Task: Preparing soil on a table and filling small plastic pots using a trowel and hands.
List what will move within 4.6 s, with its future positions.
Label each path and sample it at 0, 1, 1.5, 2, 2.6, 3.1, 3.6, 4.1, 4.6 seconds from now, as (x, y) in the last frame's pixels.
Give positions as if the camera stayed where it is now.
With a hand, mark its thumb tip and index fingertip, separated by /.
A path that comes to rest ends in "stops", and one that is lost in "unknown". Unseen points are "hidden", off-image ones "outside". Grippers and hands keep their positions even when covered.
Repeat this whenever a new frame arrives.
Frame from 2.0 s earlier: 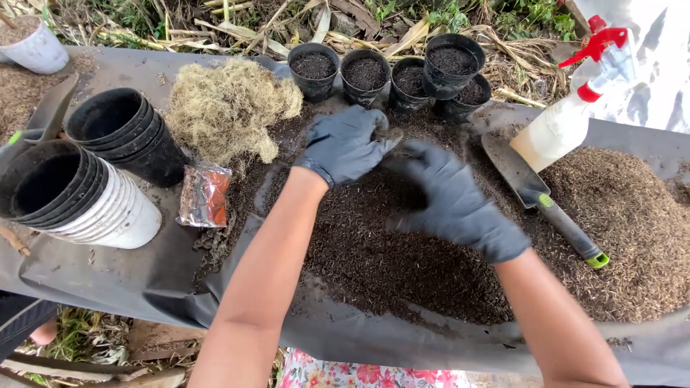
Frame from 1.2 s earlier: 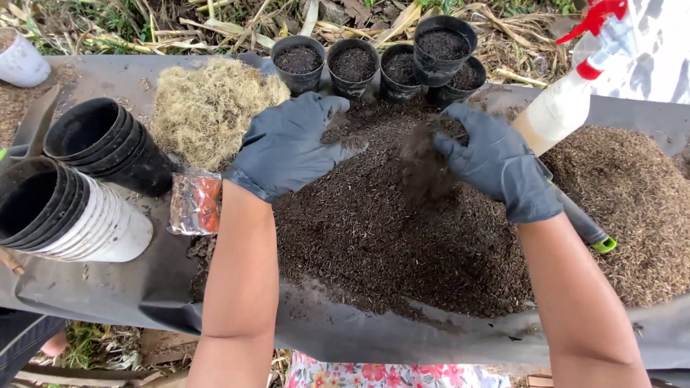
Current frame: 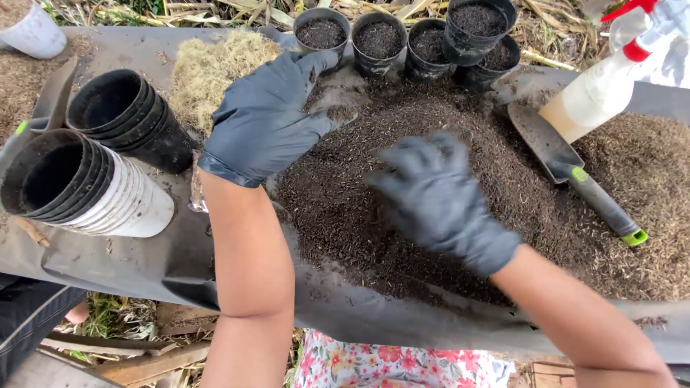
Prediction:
pile of dark potting soil: (404, 199) (424, 208) (431, 213) (440, 211) (433, 218) (441, 213) (433, 204) stops
left hand: (343, 111)/(339, 53) (393, 123)/(368, 87) (436, 173)/(428, 109) (428, 116)/(437, 88) (423, 205)/(437, 106) (441, 124)/(454, 89) (418, 115)/(409, 93) (414, 99)/(410, 94) (383, 228)/(367, 115)
right hand: (384, 205)/(363, 176) (488, 148)/(489, 115) (440, 152)/(452, 122) (495, 111)/(505, 82) (417, 194)/(438, 123) (473, 126)/(472, 102) (458, 122)/(452, 102) (407, 108)/(408, 87) (507, 226)/(500, 126)

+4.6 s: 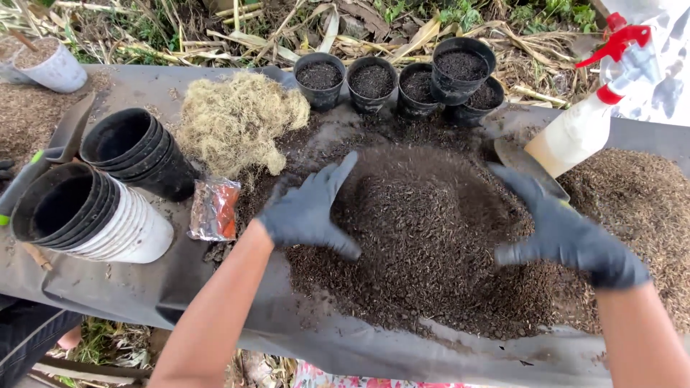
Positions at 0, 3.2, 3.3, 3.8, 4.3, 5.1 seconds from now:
left hand: (368, 257)/(356, 149) (328, 145)/(359, 149) (336, 154)/(356, 147) (396, 186)/(379, 136) (448, 195)/(428, 131) (410, 159)/(403, 142)
right hand: (489, 257)/(481, 160) (338, 236)/(344, 225) (364, 231)/(361, 211) (436, 174)/(454, 148) (437, 165)/(436, 146) (454, 166)/(458, 159)

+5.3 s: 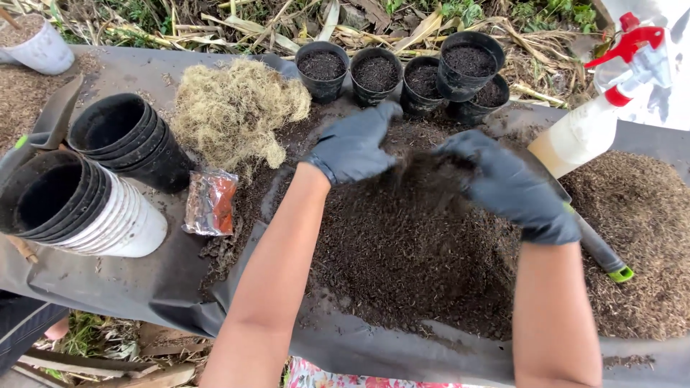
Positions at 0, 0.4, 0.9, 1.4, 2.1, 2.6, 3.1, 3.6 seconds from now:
garden trowel with grey and green handle: (568, 208) (568, 208) (568, 208) (568, 208) (568, 208) (547, 200) (516, 154) (494, 162)
left hand: (400, 159)/(397, 129) (388, 123)/(381, 114) (397, 118)/(389, 119) (397, 225)/(396, 134) (360, 143)/(350, 124) (345, 143)/(340, 128) (349, 143)/(343, 132) (350, 143)/(346, 132)
right hand: (433, 177)/(429, 155) (431, 150)/(421, 130) (411, 160)/(406, 137) (431, 226)/(451, 154) (513, 161)/(516, 154) (543, 208)/(580, 211) (523, 164)/(518, 130) (493, 183)/(504, 145)

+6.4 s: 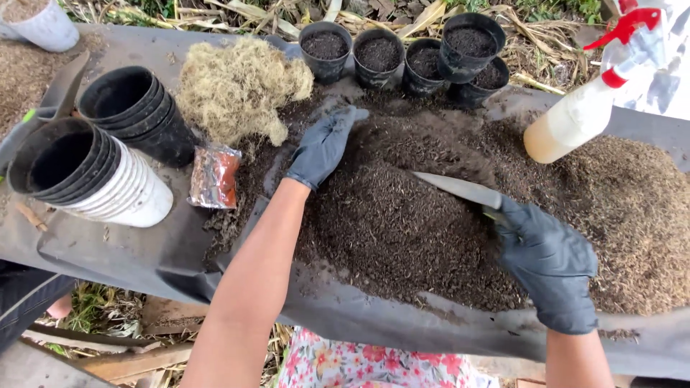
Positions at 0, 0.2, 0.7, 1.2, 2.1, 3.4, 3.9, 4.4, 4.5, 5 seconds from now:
garden trowel with grey and green handle: (496, 204) (538, 224) (484, 296) (468, 246) (469, 211) (590, 249) (525, 201) (546, 177) (527, 184) (511, 141)
pile of dark potting soil: (410, 216) (415, 214) (419, 204) (408, 210) (409, 214) (413, 204) (404, 209) (407, 206) (407, 206) (411, 212)
left hand: (329, 117)/(359, 113) (357, 127)/(370, 119) (338, 139)/(357, 131) (334, 128)/(363, 125) (325, 124)/(353, 120) (337, 127)/(361, 123) (340, 135)/(359, 125) (350, 140)/(349, 117) (347, 140)/(344, 116) (343, 137)/(345, 113)
right hand: (506, 216)/(489, 192) (548, 229)/(537, 215) (481, 308)/(492, 291) (472, 250)/(483, 251) (463, 230)/(467, 214) (600, 254)/(596, 294) (517, 212)/(525, 231) (548, 175)/(558, 205) (531, 186)/(543, 211) (506, 162)/(517, 156)

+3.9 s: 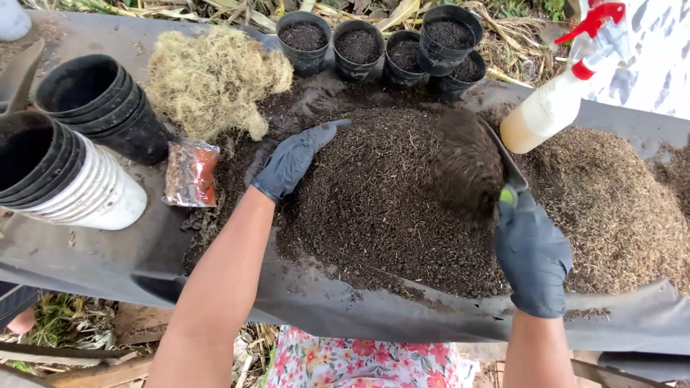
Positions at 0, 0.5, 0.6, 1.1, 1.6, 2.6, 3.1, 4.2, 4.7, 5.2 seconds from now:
garden trowel with grey and green handle: (511, 189) (528, 165) (510, 172) (497, 130) (465, 158) (482, 211) (454, 326) (522, 289) (520, 183) (534, 173)
pile of dark potting soil: (394, 199) (396, 197) (397, 197) (403, 202) (396, 209) (409, 206) (404, 199) (408, 192) (407, 202) (411, 203)
left hand: (329, 125)/(346, 116) (338, 131)/(336, 108) (337, 130)/(331, 106) (333, 127)/(332, 103) (310, 116)/(339, 104) (337, 133)/(351, 117) (328, 127)/(349, 118) (318, 120)/(348, 117) (316, 119)/(348, 115) (307, 163)/(276, 134)
right hand: (504, 199)/(511, 217) (530, 163)/(539, 191) (514, 174)/(525, 198) (493, 150)/(503, 145) (482, 157)/(459, 138) (477, 219)/(488, 207) (466, 324)/(454, 305) (543, 287)/(516, 272) (517, 194)/(525, 181) (533, 180)/(541, 170)

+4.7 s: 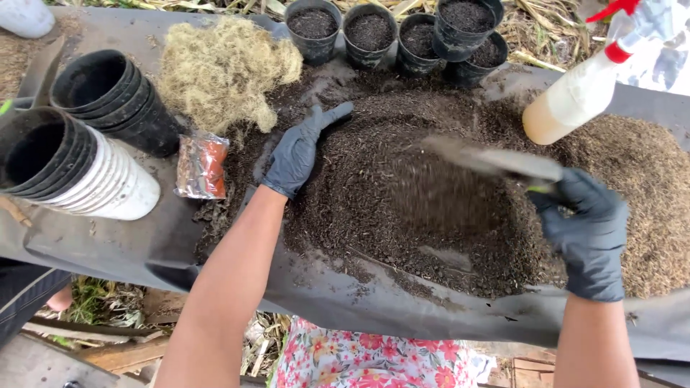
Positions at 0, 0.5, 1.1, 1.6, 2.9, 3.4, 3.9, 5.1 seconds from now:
garden trowel with grey and green handle: (534, 175) (552, 164) (545, 166) (564, 164) (501, 102) (490, 126) (509, 178) (511, 162)
left hand: (315, 109)/(351, 104) (305, 154)/(278, 124) (328, 144)/(302, 121) (332, 96)/(334, 80) (331, 96)/(354, 85) (334, 111)/(366, 97) (386, 166)/(399, 136) (342, 139)/(350, 109)
right hand: (530, 186)/(539, 172) (550, 171)/(560, 161) (542, 169)/(551, 162) (559, 170)/(569, 163) (497, 115)/(505, 103) (485, 142)/(494, 118) (525, 182)/(517, 168) (565, 103)/(603, 101)

